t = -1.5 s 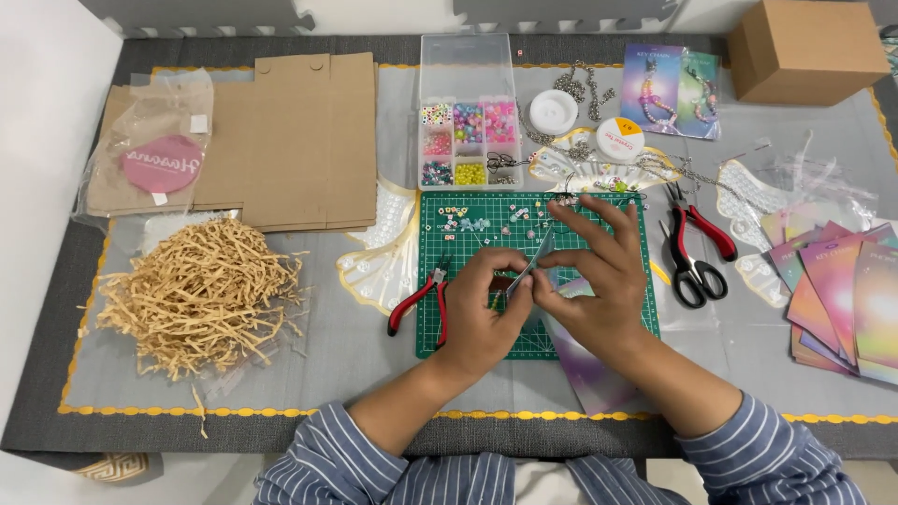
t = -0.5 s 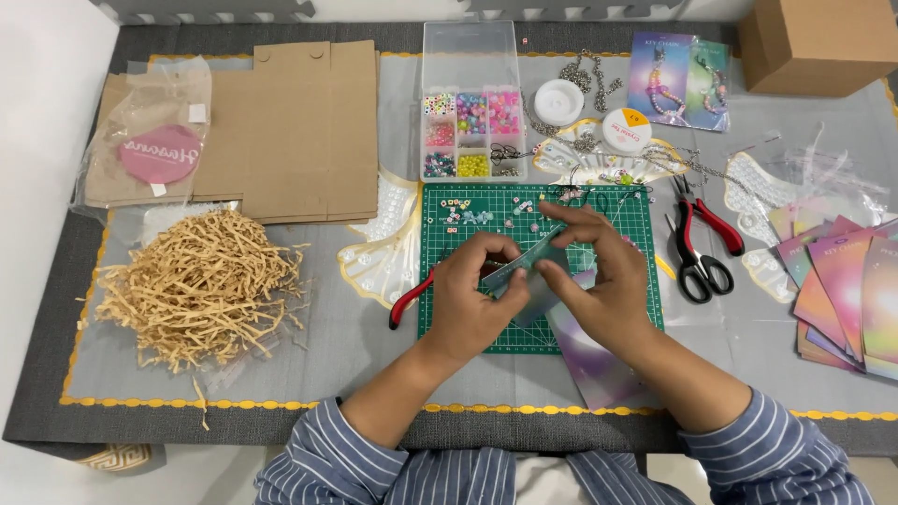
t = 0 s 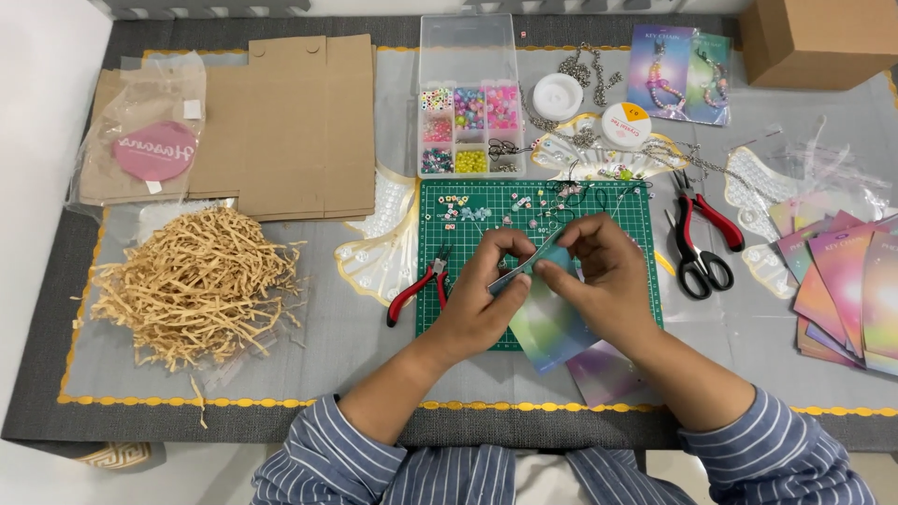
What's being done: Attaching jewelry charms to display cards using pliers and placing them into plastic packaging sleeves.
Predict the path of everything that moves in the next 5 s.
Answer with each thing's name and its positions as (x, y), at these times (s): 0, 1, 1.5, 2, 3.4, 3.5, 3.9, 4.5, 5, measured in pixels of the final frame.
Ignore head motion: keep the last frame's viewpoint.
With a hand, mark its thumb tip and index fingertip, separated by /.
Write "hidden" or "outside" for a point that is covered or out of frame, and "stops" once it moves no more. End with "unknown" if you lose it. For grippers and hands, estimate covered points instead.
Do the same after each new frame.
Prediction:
teal-green phone strap display card: (544, 309) (431, 254) (437, 246) (565, 246) (580, 227) stops
multicolor beaded keychain with metal clasp: hidden (490, 298) (522, 240) (608, 251) (578, 254) (578, 255) (582, 257) (591, 257) (589, 254)
left hand: (519, 273)/(527, 247) (400, 215)/(385, 183) (420, 217)/(415, 187) (536, 217)/(524, 190) (563, 224)/(549, 224) (564, 223)/(552, 223) (562, 217)/(555, 215) (565, 217)/(556, 207) (565, 209)/(565, 195)
right hand: (540, 269)/(566, 247) (496, 257)/(502, 248) (533, 227)/(518, 232) (596, 219)/(603, 196) (573, 227)/(581, 209) stops

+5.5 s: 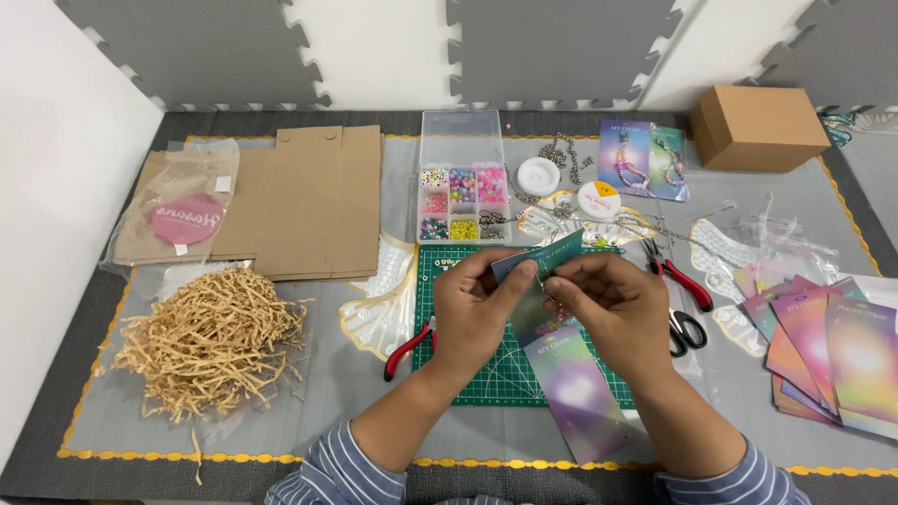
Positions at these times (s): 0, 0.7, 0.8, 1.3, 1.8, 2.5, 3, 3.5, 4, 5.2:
teal-green phone strap display card: (540, 288) (547, 288) (544, 291) (528, 291) (507, 298) (497, 301) (496, 299) (490, 338) (488, 353) (494, 350)
multicolor beaded keychain with metal clasp: (550, 309) (558, 317) (556, 320) (527, 313) (511, 321) (494, 321) (495, 319) (484, 354) (478, 367) hidden
left hand: (529, 264)/(530, 252) (538, 270)/(536, 270) (534, 266)/(534, 266) (523, 274)/(524, 256) (499, 259)/(500, 244) (496, 248)/(488, 206) (494, 250)/(489, 201) (489, 298)/(488, 274) (482, 314)/(482, 293) (541, 359)/(538, 334)
right hand: (549, 287)/(556, 272) (550, 294)/(564, 281) (547, 297)/(559, 284) (532, 298)/(540, 284) (529, 295)/(537, 267) (508, 315)/(505, 279) (509, 313)/(504, 278) (545, 357)/(542, 297) (616, 340)/(612, 312) (585, 291)/(589, 287)

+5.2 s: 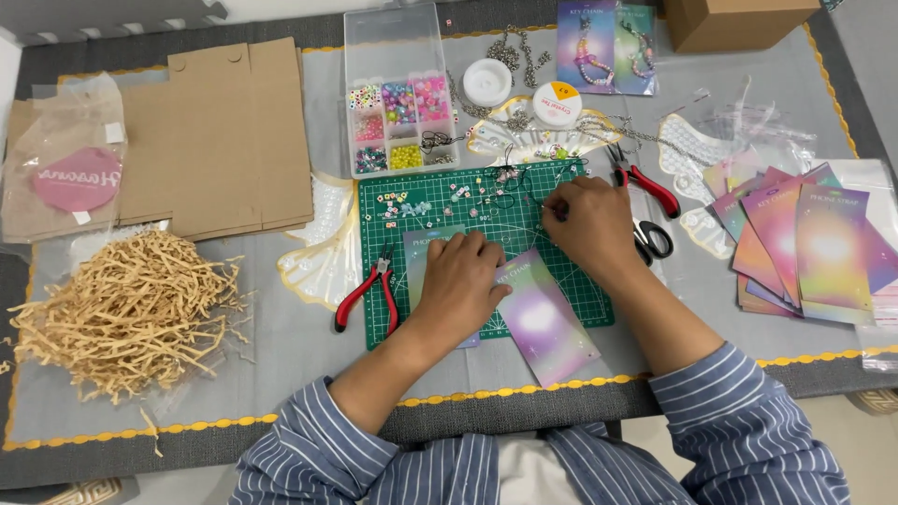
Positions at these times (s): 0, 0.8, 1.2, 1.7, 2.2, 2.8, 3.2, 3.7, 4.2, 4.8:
purple key chain display card: (544, 317) (511, 266) (532, 261) (538, 257) (540, 261) (535, 260) (534, 254) (520, 257) (510, 251) (510, 251)
pink-purple beaded strap with black cord: (553, 224) (572, 238) hidden hidden hidden hidden hidden (575, 224) (575, 234) (566, 236)
left hand: (502, 289)/(498, 263) (483, 237)/(476, 207) (515, 226)/(508, 195) (520, 234)/(523, 198) (522, 232)/(532, 197) (520, 229)/(526, 194) (465, 214)/(456, 174) (426, 257)/(414, 233) (434, 263)/(418, 234) (431, 252)/(422, 228)
right hand: (547, 210)/(552, 205) (578, 205)/(574, 206) (537, 228)/(536, 228) (542, 224)/(542, 227) (540, 226)/(542, 232) (540, 229)/(541, 235) (546, 219)/(545, 222) (547, 227)/(574, 222) (591, 201)/(588, 186) (520, 229)/(513, 216)

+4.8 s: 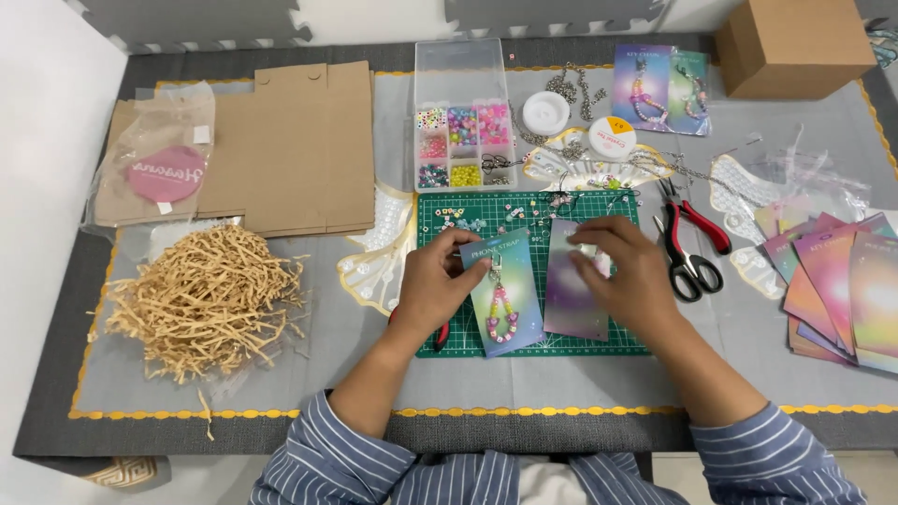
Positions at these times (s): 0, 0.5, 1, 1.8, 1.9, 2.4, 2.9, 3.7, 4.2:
teal-green phone strap display card: (502, 293) (504, 279) (509, 258) (532, 245) (529, 249) (519, 231) (515, 223) (530, 234) (476, 222)
multicolor beaded keychain with metal clasp: (501, 307) (516, 288) (531, 273) (543, 279) (536, 285) (525, 273) (513, 261) (510, 262) (658, 222)
left hand: (488, 266)/(481, 242) (490, 265)/(482, 241) (499, 274)/(495, 247) (504, 277)/(496, 264) (501, 267)/(486, 244) (496, 273)/(488, 230) (497, 271)/(486, 228) (504, 283)/(489, 239) (423, 244)/(420, 202)
right hand: (575, 251)/(569, 238) (497, 269)/(503, 256) (511, 263)/(511, 255) (525, 257)/(524, 264) (520, 260)/(518, 269) (520, 258)/(519, 264) (515, 260)/(514, 258) (517, 262)/(509, 263) (665, 203)/(674, 189)

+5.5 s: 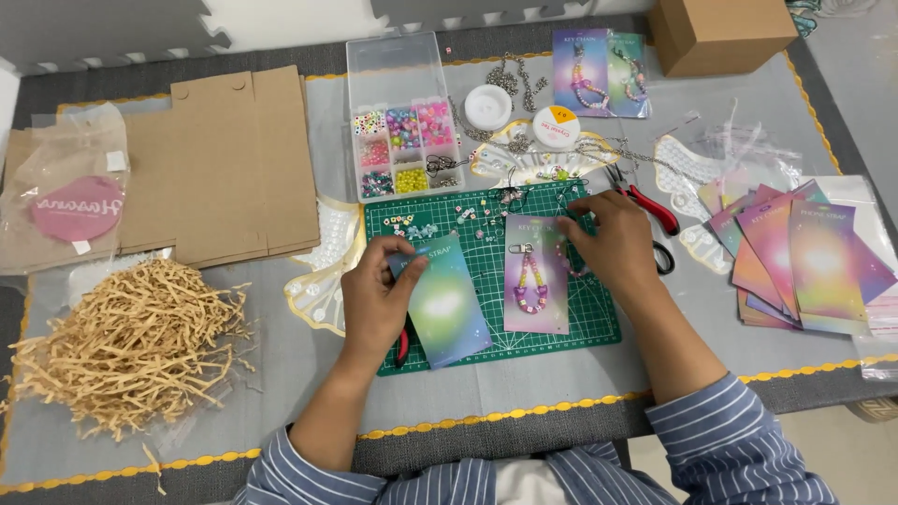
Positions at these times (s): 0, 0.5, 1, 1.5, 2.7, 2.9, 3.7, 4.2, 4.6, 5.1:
teal-green phone strap display card: (441, 299) (452, 303) (458, 307) (490, 254) (482, 262) (493, 264) (490, 273) (496, 276) (502, 276) (503, 262)
pink-purple beaded strap with black cord: (575, 258) (576, 260) (583, 272) (543, 280) hidden hidden hidden hidden hidden hidden
left hand: (420, 259)/(408, 252) (432, 278)/(428, 255) (439, 286)/(439, 255) (476, 228)/(483, 187) (474, 225)/(480, 198) (460, 218)/(470, 191) (470, 237)/(476, 187) (474, 244)/(495, 194) (484, 243)/(494, 193) (487, 243)/(488, 197)
right hand: (565, 217)/(571, 206) (573, 215)/(572, 202) (575, 210)/(571, 209) (519, 222)/(515, 216) (515, 215)/(502, 213) (505, 221)/(496, 215) (517, 224)/(504, 226) (517, 229)/(512, 224) (520, 220)/(516, 214) (513, 224)/(518, 205)

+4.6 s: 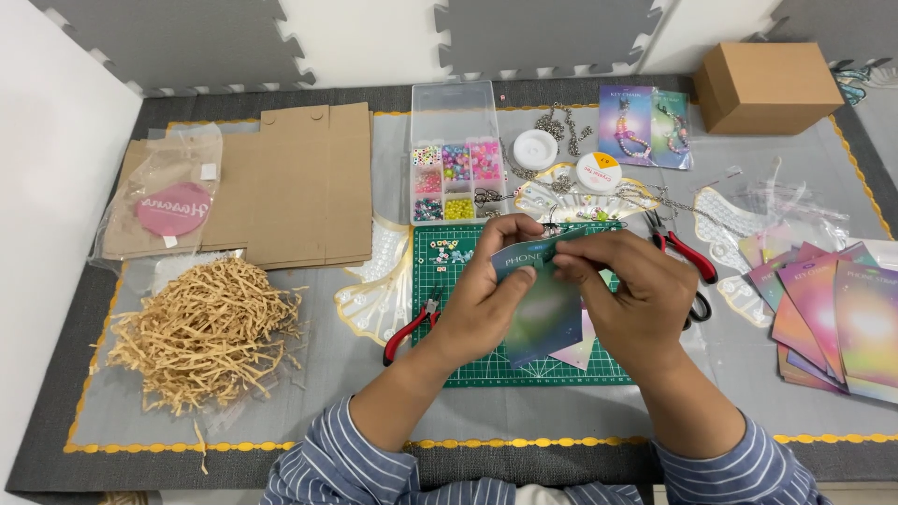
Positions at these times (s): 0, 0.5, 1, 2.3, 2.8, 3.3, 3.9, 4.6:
teal-green phone strap display card: (540, 302) (543, 288) (546, 287) (546, 300) (542, 308) (542, 316) stops
left hand: (526, 270)/(539, 226) (530, 270)/(534, 229) (530, 267)/(529, 229) (531, 242)/(522, 200) (517, 238)/(521, 209) (519, 233)/(531, 212) (518, 232)/(536, 212) (522, 236)/(539, 216)
right hand: (562, 251)/(559, 245) (554, 255)/(560, 239) (550, 249)/(553, 245) (571, 227)/(570, 239) (573, 228)/(568, 240) (572, 234)/(568, 245) (572, 242)/(556, 243) (572, 251)/(564, 216)

